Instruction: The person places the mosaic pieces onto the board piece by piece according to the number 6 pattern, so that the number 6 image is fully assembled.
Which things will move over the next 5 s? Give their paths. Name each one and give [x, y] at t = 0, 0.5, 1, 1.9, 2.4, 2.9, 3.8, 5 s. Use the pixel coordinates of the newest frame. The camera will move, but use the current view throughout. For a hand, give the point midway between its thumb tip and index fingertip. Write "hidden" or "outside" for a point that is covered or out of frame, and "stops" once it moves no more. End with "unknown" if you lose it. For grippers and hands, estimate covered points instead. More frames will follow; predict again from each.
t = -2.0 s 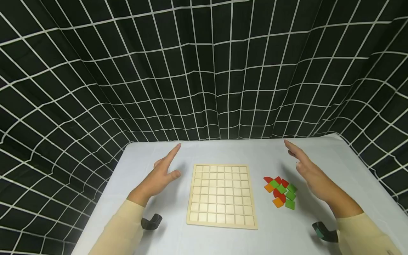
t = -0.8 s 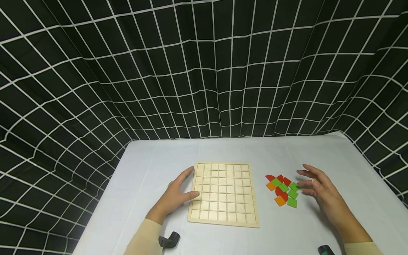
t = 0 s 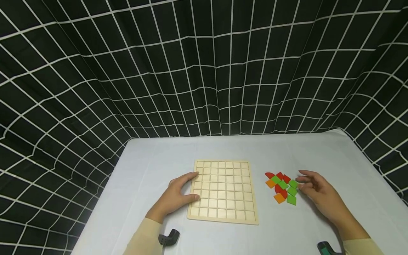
right hand: [303, 178] [300, 183] [299, 185] [298, 187] [300, 187] [298, 188] [299, 186] [296, 183]

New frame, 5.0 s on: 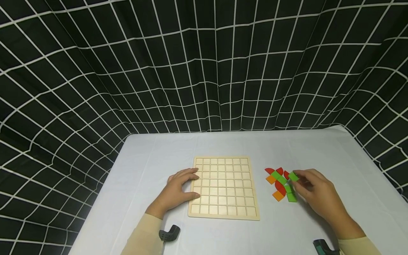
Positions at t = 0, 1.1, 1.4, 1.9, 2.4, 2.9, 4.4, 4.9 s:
green square tile: [293, 176] [272, 175] [261, 172] [249, 168] [238, 166] [229, 164] [221, 168] [221, 168]
right hand: [297, 179] [278, 179] [266, 175] [256, 170] [244, 168] [234, 166] [225, 169] [225, 169]

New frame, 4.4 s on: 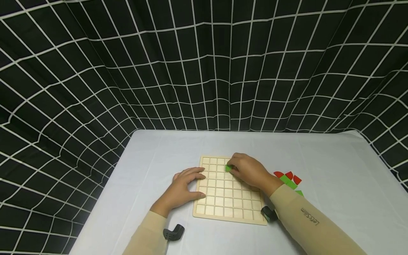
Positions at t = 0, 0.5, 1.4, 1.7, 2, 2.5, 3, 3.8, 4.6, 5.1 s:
right hand: [233, 170] [232, 170] [239, 161] [244, 161] [249, 164] [271, 162] [286, 163] [299, 162] [303, 166] [302, 171]

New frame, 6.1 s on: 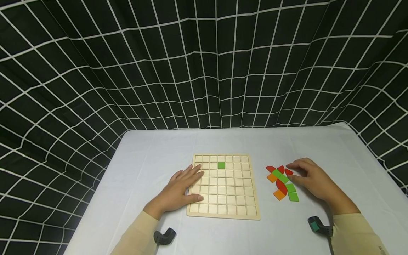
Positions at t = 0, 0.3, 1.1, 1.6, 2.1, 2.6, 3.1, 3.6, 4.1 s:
red quarter-circle tile: [289, 172] [288, 172] [292, 170] [293, 168] [294, 166] [290, 166] [279, 167] [266, 171] [252, 171]
right hand: [292, 172] [291, 174] [294, 173] [294, 167] [297, 163] [294, 163] [284, 165] [270, 169] [256, 169]

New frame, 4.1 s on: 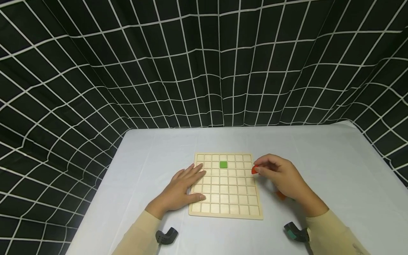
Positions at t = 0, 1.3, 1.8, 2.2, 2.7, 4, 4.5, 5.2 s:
red quarter-circle tile: [255, 170] [221, 160] [215, 161] [215, 162] stops
right hand: [258, 168] [225, 158] [220, 160] [220, 160] [219, 161] [219, 155] [226, 152] [244, 150]

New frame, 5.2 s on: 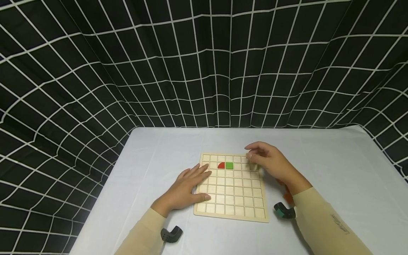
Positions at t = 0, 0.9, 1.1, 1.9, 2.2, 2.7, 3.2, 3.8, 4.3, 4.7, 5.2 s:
red quarter-circle tile: [290, 171] [290, 171] [290, 171] [290, 171] [290, 171] [290, 171] [292, 170] [295, 170] [299, 168] [301, 170] [306, 164]
right hand: [250, 152] [279, 151] [283, 155] [297, 160] [298, 163] [295, 170] [296, 170] [296, 172] [298, 169] [301, 165] [306, 163]

